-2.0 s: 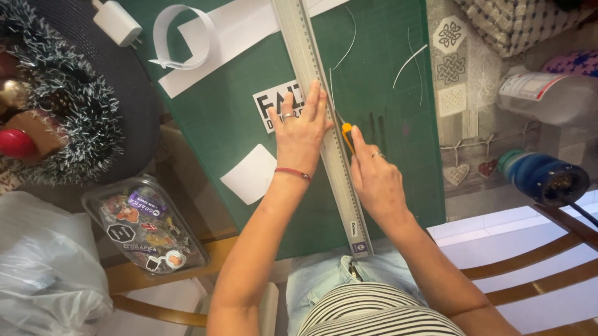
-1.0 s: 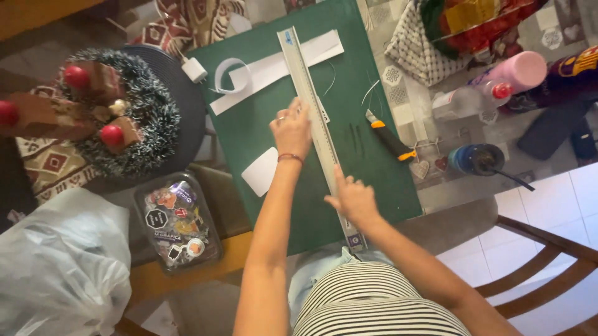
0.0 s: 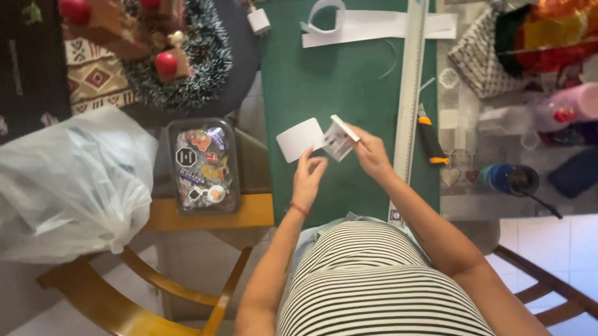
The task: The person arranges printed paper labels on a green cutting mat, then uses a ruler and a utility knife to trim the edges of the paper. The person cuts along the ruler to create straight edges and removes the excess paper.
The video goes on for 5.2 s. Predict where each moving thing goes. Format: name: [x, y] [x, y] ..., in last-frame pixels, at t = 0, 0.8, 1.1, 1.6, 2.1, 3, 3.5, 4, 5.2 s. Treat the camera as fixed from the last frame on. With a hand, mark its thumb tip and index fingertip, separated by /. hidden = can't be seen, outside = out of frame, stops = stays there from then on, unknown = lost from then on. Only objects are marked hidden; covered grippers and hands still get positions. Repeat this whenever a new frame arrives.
long metal ruler: [408, 107] [408, 107] [408, 107] [408, 107] [408, 107] [408, 107] [408, 107] [408, 109] [337, 46]
stack of printed paper labels: [340, 138] [298, 146] [300, 134] [334, 149] [330, 150] [342, 153] [344, 152] [337, 145] [327, 107]
left hand: [325, 162]/[313, 148] [294, 161]/[299, 158] [302, 150]/[296, 142] [305, 140]/[318, 141] [326, 153]/[322, 143] [324, 158]/[324, 142] [323, 156]/[327, 137] [314, 146]/[311, 144] [306, 111]/[299, 109]
right hand: [349, 138]/[342, 126] [300, 141]/[297, 131] [312, 146]/[320, 136] [339, 145]/[330, 134] [348, 142]/[342, 128] [359, 157]/[363, 152] [359, 155]/[359, 150] [384, 141]/[405, 126] [389, 115]/[399, 80]

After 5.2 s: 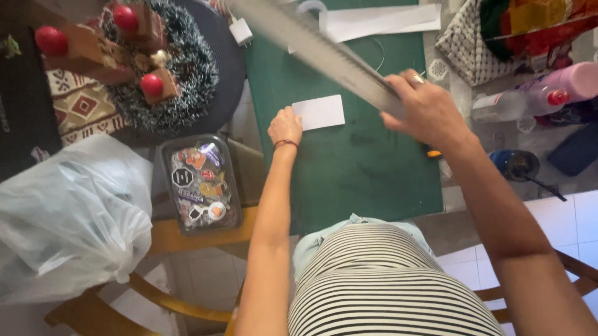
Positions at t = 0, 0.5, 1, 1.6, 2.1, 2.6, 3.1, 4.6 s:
long metal ruler: [322, 54] [329, 88] [330, 84] [339, 84] [341, 84] [348, 100] [345, 108] [345, 108]
stack of printed paper labels: [319, 112] [322, 104] [318, 98] [319, 97] [310, 100] [320, 118] [326, 119] [326, 119]
left hand: [298, 118]/[291, 117] [301, 102]/[295, 109] [299, 100]/[286, 106] [297, 99]/[299, 103] [307, 110]/[297, 93] [314, 129]/[310, 95] [324, 148]/[305, 120] [322, 156]/[306, 134]
right hand: [383, 117]/[389, 82] [373, 100]/[367, 76] [371, 90]/[365, 71] [381, 84]/[371, 69] [330, 107]/[313, 74] [335, 122]/[320, 94] [373, 45]/[361, 26] [330, 6]/[333, 5]

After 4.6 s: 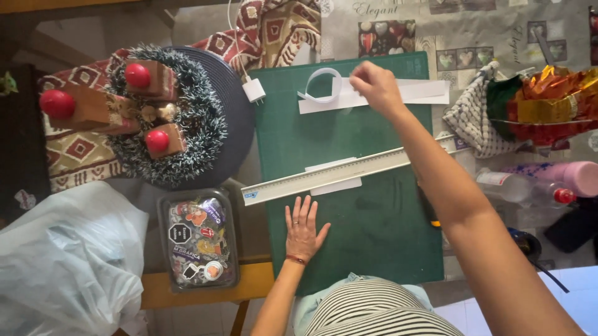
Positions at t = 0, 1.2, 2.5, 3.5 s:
long white paper strips: [374, 93] [373, 86] [340, 96] [340, 96]
white plastic bag: [70, 261] [70, 261] [70, 261] [85, 276]
left hand: [330, 223]/[316, 202] [330, 224]/[315, 202] [324, 245]/[310, 225] [97, 285]/[109, 288]
right hand: [350, 81]/[353, 79] [374, 78]/[372, 76] [342, 144]/[331, 116] [363, 267]/[349, 254]

